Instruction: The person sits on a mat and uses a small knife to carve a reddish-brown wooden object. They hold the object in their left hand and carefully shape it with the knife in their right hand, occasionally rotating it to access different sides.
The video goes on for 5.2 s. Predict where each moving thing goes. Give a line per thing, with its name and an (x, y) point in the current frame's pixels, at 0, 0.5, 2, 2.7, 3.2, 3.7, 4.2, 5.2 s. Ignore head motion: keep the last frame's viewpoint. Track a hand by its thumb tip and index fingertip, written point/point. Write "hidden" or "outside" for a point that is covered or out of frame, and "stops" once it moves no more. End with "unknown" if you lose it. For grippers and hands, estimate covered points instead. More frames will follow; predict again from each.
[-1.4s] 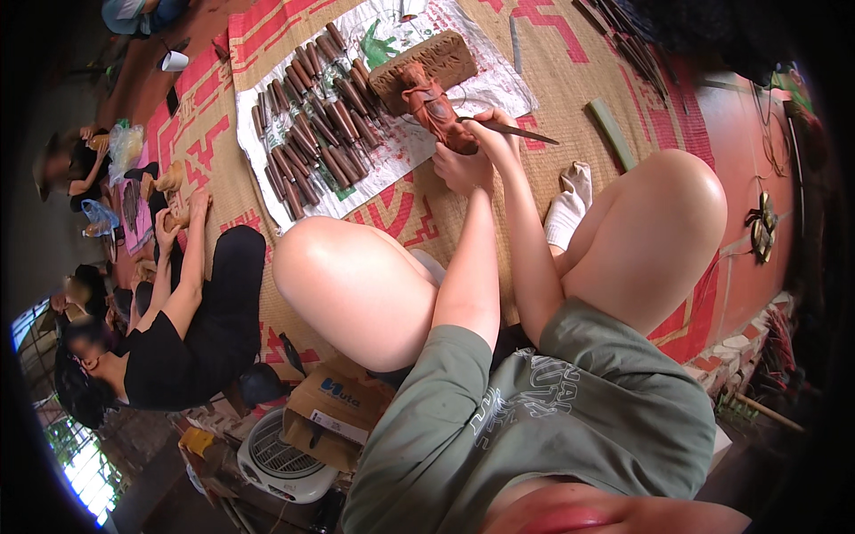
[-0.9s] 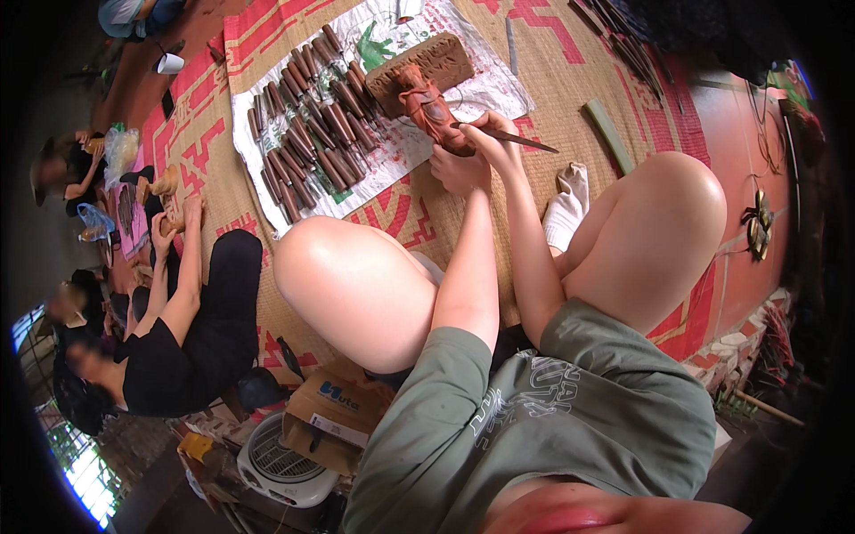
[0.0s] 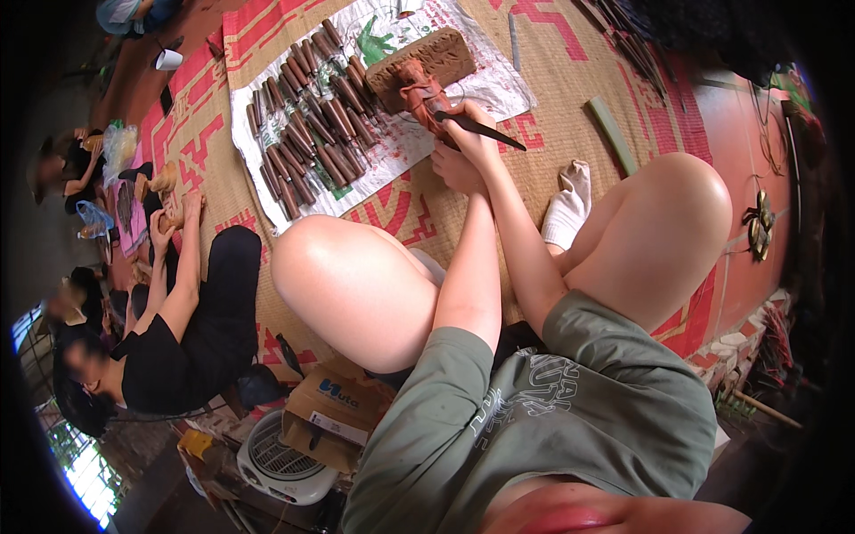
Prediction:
reddish-brown wooden figurine: (429, 105) hidden (444, 113) (442, 119) (442, 106) stops
dark carving knife: (481, 129) (483, 133) (508, 125) (512, 120) (497, 118) (495, 135) (499, 138) (502, 143)
right hand: (450, 120)/(453, 113) (451, 122)/(456, 120) (465, 124)/(461, 116) (472, 111)/(472, 104) (460, 112)/(463, 111) (464, 121)/(468, 121) (469, 122)/(474, 124) (474, 126)/(479, 130)

